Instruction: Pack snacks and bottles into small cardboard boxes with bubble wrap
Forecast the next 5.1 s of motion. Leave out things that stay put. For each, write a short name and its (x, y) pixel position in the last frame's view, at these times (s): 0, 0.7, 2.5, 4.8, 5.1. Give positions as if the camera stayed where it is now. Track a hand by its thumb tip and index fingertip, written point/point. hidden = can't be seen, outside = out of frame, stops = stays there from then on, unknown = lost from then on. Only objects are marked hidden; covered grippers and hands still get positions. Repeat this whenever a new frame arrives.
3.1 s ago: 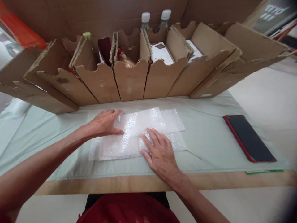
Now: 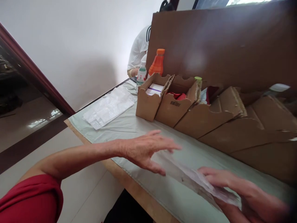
stack of bubble wrap sheets: (197, 178) (114, 110) (125, 118) stops
bubble wrap strip: hidden hidden hidden (122, 123) (164, 166)
left hand: (164, 168)/(174, 152) (117, 104)/(111, 90) (219, 203)/(226, 174) (128, 138)/(129, 139) (182, 218)/(184, 220)
right hand: (211, 185)/(205, 177) (225, 197)/(220, 191) outside (184, 188)/(173, 182) (177, 172)/(172, 158)

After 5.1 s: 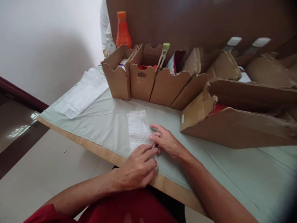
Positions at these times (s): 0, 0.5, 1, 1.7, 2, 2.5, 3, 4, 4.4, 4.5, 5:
bubble wrap strip: (139, 133) (157, 138) (159, 135) (160, 138) (158, 138) (157, 136) (157, 134) (159, 133) (160, 138) (161, 136) (162, 133)
left hand: (152, 166)/(154, 166) (152, 167)/(157, 171) (156, 157)/(157, 155) (157, 148)/(158, 133) (157, 149)/(157, 138) (149, 146)/(156, 140) (150, 143)/(155, 139) (153, 140)/(156, 133) (153, 149)/(158, 144) (153, 144)/(158, 143) (154, 130)/(157, 121)
right hand: (149, 135)/(148, 126) (174, 141)/(170, 133) (169, 166)/(163, 149) (168, 159)/(165, 149) (167, 157)/(164, 145) (164, 164)/(156, 158) (168, 147)/(162, 143) (165, 148)/(162, 143) (169, 146)/(163, 145) (167, 148)/(164, 144) (169, 134)/(168, 126)

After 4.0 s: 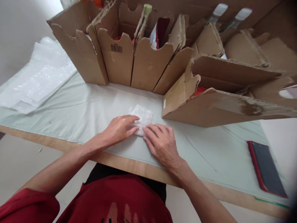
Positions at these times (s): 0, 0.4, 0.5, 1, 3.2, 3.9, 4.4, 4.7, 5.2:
cardboard box with red snack packets: (225, 94) (225, 94) (225, 94) (225, 94) (225, 94) (196, 88) (208, 135) (278, 148) outside
left hand: (135, 127)/(138, 120) (134, 137)/(140, 132) (135, 133)/(139, 131) (136, 117)/(139, 107) (183, 117)/(181, 90) (157, 109)/(147, 102) (164, 152)/(157, 134) (214, 185)/(219, 148) (200, 158)/(221, 150)
right hand: (146, 135)/(143, 130) (151, 132)/(144, 131) (148, 134)/(145, 131) (151, 120)/(150, 111) (269, 121)/(267, 113) (236, 120)/(225, 112) (250, 161)/(235, 147) outside (265, 167)/(259, 157)

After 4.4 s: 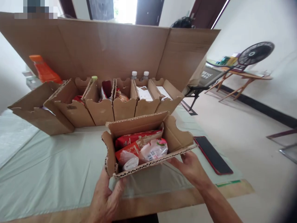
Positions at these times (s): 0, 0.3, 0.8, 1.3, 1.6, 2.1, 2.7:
cardboard box with red snack packets: (145, 147) (184, 139) (203, 130) (195, 111) (189, 101) (187, 102) (189, 95)
left hand: (122, 176)/(118, 161) (171, 188)/(160, 153) (163, 167)/(170, 153) (158, 166)/(166, 159) (158, 165)/(166, 161) (164, 163)/(171, 160) (160, 162)/(168, 156)
right hand: (168, 156)/(167, 148) (202, 140)/(198, 128) (195, 154)/(194, 147) (191, 124)/(191, 116) (189, 115)/(186, 109) (188, 113)/(184, 108) (167, 108)/(164, 100)

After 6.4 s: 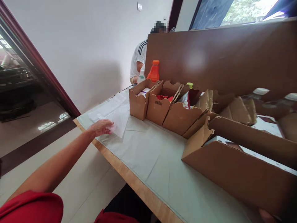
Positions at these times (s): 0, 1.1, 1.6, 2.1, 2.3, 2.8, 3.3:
stack of bubble wrap sheets: (111, 113) (111, 102) (112, 103) (111, 104) (107, 104) (101, 99) (102, 98)
left hand: (115, 121)/(114, 122) (110, 91)/(109, 91) (113, 113)/(111, 107) (105, 103)/(105, 103) (104, 103)/(104, 104) (103, 104)/(103, 104) (101, 103)/(101, 103)

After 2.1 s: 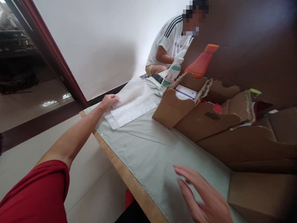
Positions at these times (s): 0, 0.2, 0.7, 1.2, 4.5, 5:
stack of bubble wrap sheets: (132, 103) (128, 102) (124, 96) (126, 96) (148, 124) (148, 124)
long bubble wrap strip: hidden hidden (134, 113) (133, 116) hidden outside
left hand: (121, 98)/(120, 97) (119, 97)/(119, 97) (118, 99)/(118, 98) (117, 98)/(116, 97) (139, 108)/(136, 99) outside
right hand: (180, 180)/(173, 171) (133, 129)/(127, 126) (131, 119)/(128, 118) (146, 120)/(140, 120) unknown

